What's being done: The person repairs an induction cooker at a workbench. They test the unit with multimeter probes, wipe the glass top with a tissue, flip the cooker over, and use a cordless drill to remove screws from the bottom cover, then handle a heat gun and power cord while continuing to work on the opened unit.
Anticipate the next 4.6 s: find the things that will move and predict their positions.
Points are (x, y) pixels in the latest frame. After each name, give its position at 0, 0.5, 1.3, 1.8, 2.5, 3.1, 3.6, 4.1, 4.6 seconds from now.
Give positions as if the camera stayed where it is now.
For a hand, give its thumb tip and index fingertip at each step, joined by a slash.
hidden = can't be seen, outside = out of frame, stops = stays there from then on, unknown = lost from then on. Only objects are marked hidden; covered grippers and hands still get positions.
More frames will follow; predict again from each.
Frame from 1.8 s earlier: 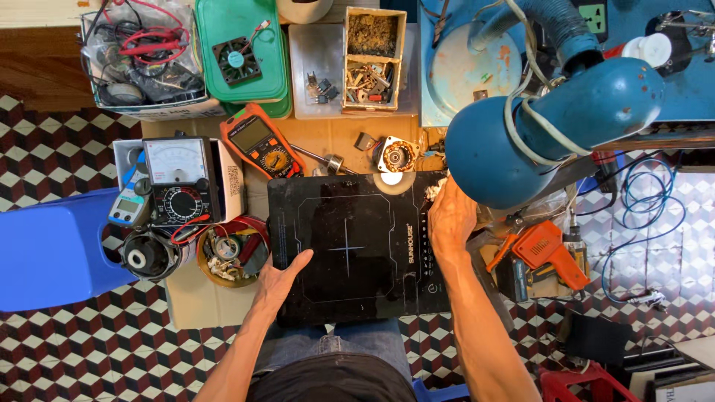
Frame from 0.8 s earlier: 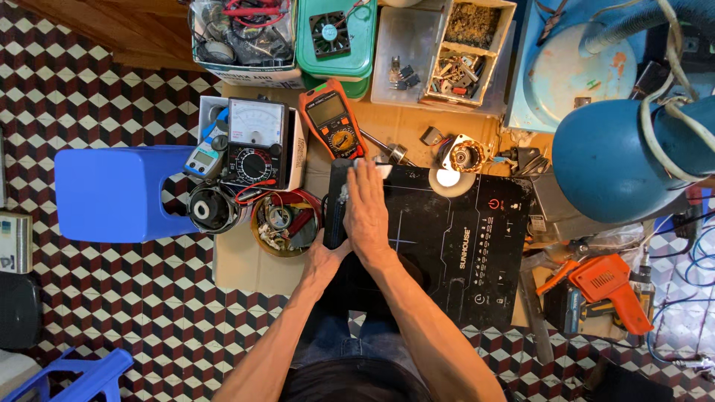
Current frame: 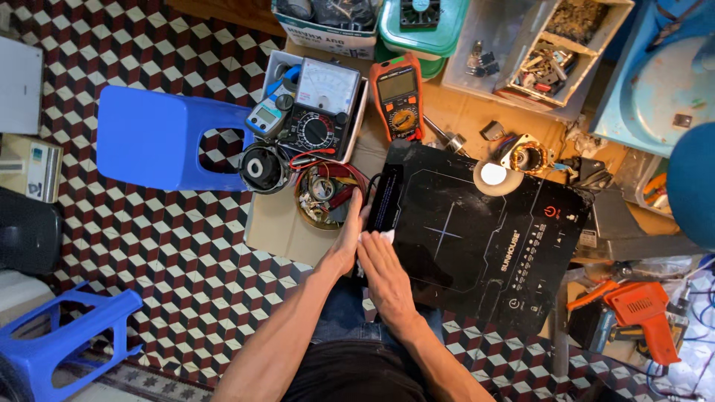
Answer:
black induction cooker: (471, 240) (467, 238) (456, 232) (455, 230) (459, 225) (456, 227) (451, 230) (443, 235) (445, 236)
crumpled white tissue: (380, 238) (524, 220) (433, 234) (401, 242) (378, 250) (505, 310) (569, 254) (523, 323) (565, 238)
left hand: (353, 195)/(375, 202) (376, 197)/(372, 195) (371, 187)/(389, 197) (370, 184)/(388, 193) (371, 180)/(388, 198) (372, 180)/(393, 196) (373, 185)/(383, 197) (367, 185)/(363, 198) (369, 187)/(363, 192)
right hand: (371, 259)/(359, 233) (511, 215)/(529, 194) (420, 259)/(419, 236) (387, 265)/(390, 240) (360, 270)/(368, 244) (482, 319)/(497, 295) (547, 269)/(565, 247) (510, 333)/(530, 310) (532, 246)/(555, 222)

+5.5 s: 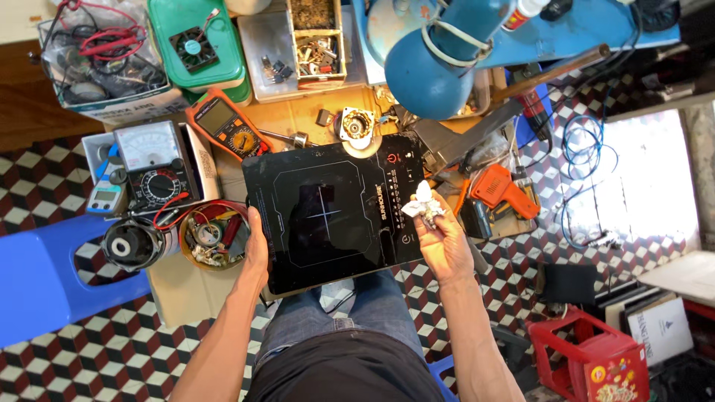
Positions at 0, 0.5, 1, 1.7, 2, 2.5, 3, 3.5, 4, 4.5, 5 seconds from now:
black induction cooker: (342, 214) (343, 212) (346, 209) (361, 280) (371, 280) (365, 300) (357, 294) (354, 273) (343, 251) (327, 207) (355, 224)
crumpled white tissue: (423, 205) (390, 111) (383, 107) stops
left hand: (251, 211)/(272, 214) (251, 216)/(263, 221) (254, 209)/(270, 212) (275, 287)/(297, 296) (277, 304)/(301, 303) (295, 336)/(277, 306) (268, 332)/(287, 317) (259, 294)/(280, 303) (227, 294)/(225, 262) (257, 271)/(236, 249) (288, 239)/(278, 234)
right hand: (436, 215)/(432, 193) (408, 104)/(402, 99) (423, 205)/(426, 212) (464, 266)/(468, 252) (460, 247)/(465, 243) (367, 202)/(400, 159) (371, 190)/(385, 154) (436, 255)/(441, 216) (428, 227)/(415, 198) (418, 203)/(420, 196) (420, 207)/(413, 206)

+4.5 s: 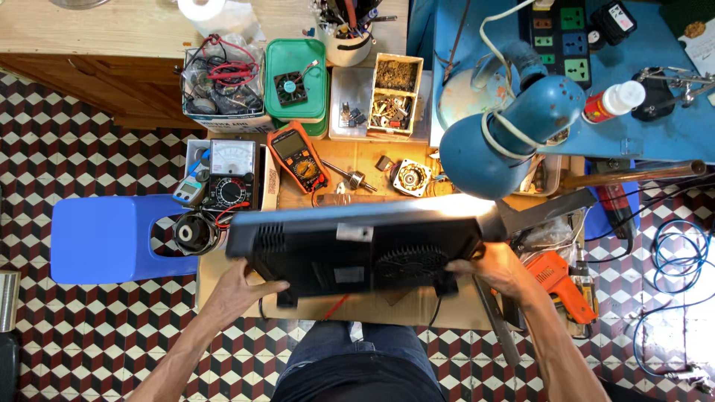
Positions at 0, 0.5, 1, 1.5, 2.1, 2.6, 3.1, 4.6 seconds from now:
black induction cooker: (363, 248) (386, 270) (385, 264) stops
orange heat gun: (555, 280) (555, 280) (555, 280) (555, 280) (555, 280) (555, 280) (555, 280) (538, 273)
left hand: (284, 288)/(273, 261) (321, 266)/(315, 258) (325, 250)/(307, 246) (394, 196)/(407, 162) (408, 186)/(420, 160) (405, 176)/(416, 147) (397, 254)/(399, 226) (407, 297)/(398, 266)
right hand: (454, 269)/(460, 262) (458, 273)/(451, 269) (454, 265)/(471, 267) (463, 318)/(483, 315) (459, 340)/(466, 344) (463, 335)/(465, 334) (462, 340)/(473, 319) (564, 305)/(564, 300)

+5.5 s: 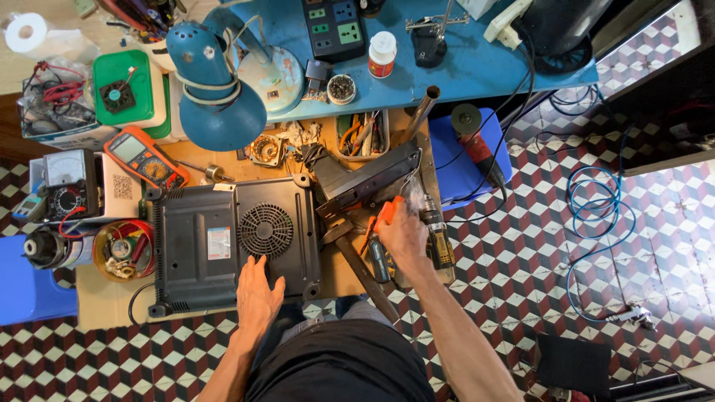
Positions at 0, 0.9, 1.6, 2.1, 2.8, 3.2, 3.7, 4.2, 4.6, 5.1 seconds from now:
yellow and black cordless drill: (433, 240) (433, 240) (433, 240) (433, 240) (433, 240) (433, 240) (433, 240) (426, 245) (489, 243) (575, 240)
power cord with white plug: (508, 37) (508, 37) (489, 54) (529, 94) hidden hidden hidden hidden hidden hidden
left hand: (281, 280)/(260, 256) (450, 176)/(448, 149) (487, 31)/(465, 40) (483, 34)/(460, 46) (469, 52)/(450, 34) (467, 55)/(449, 35) (429, 197)/(427, 181) (353, 379)/(332, 371) (265, 391)/(254, 381) (272, 345)/(263, 328)
right hand: (387, 218)/(400, 205) (490, 174)/(493, 173) (500, 78)/(504, 76) (543, 122)/(545, 127) (461, 161)/(477, 143) (464, 163)/(484, 137) (468, 247)/(464, 243) (402, 237)/(395, 240) (465, 234)/(485, 239) (569, 222)/(591, 209)

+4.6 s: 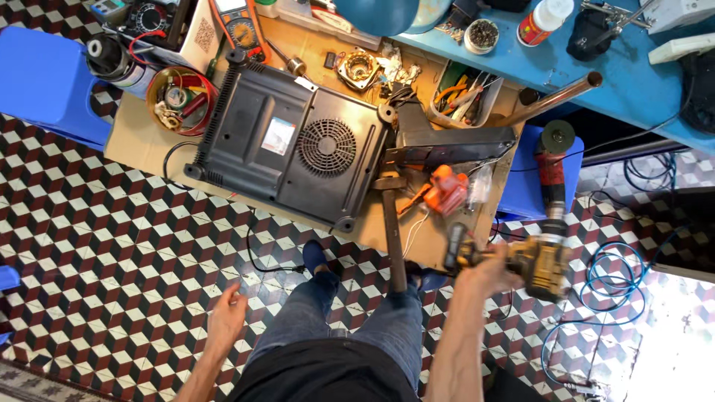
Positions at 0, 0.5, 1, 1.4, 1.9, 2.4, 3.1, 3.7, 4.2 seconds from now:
black induction cooker: (296, 143) (296, 143) (296, 143) (296, 143) (306, 154) (310, 163) (299, 163) (297, 165) (291, 173)
yellow and black cordless drill: (525, 262) (671, 290) (525, 240) (428, 233) (352, 195) (355, 147) (342, 107) (342, 103) (410, 153)
left hand: (249, 295)/(240, 282) (277, 257)/(274, 239) (281, 250)/(276, 232) (275, 183)/(278, 168) (238, 124)/(229, 108) (248, 146)/(238, 127) (247, 153)/(231, 117) (241, 146)/(230, 116) (237, 150)/(226, 120)
right hand: (506, 244)/(521, 257) (681, 269)/(704, 268) (500, 236)/(510, 222) (398, 230)/(412, 207) (332, 198)/(355, 190) (338, 152)/(353, 150) (322, 118)/(336, 128) (319, 116)/(333, 115) (384, 164)/(389, 167)

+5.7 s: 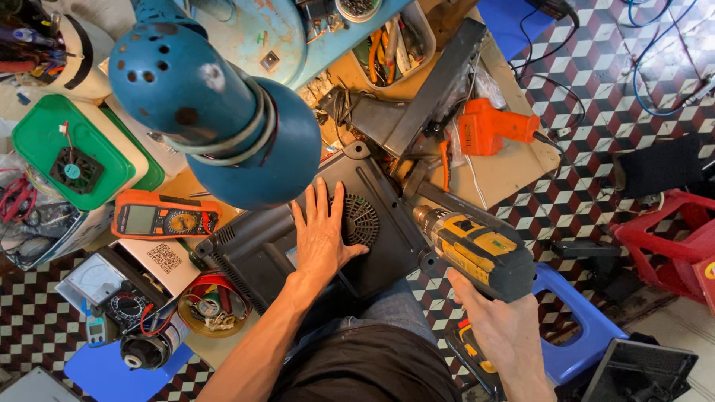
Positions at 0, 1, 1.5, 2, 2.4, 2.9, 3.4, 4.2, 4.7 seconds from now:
yellow and black cordless drill: (475, 257) (495, 346) (500, 359) (445, 348) (434, 339) (405, 342) (325, 372) (289, 372) (286, 391)
left hand: (365, 253)/(337, 183) (355, 246)/(327, 176) (357, 241)/(329, 173) (346, 325)/(342, 320) (358, 295)/(359, 282) (307, 320)/(309, 305) (300, 312)/(303, 293) (295, 309)/(305, 292) (297, 303)/(309, 286)
right hand: (454, 278)/(459, 266) (472, 362)/(476, 345) (472, 373)/(477, 357) (438, 379)/(443, 368) (431, 371)/(437, 353) (414, 377)/(407, 347) (335, 400)/(328, 376) (302, 393)/(277, 353) (303, 397)/(264, 374)

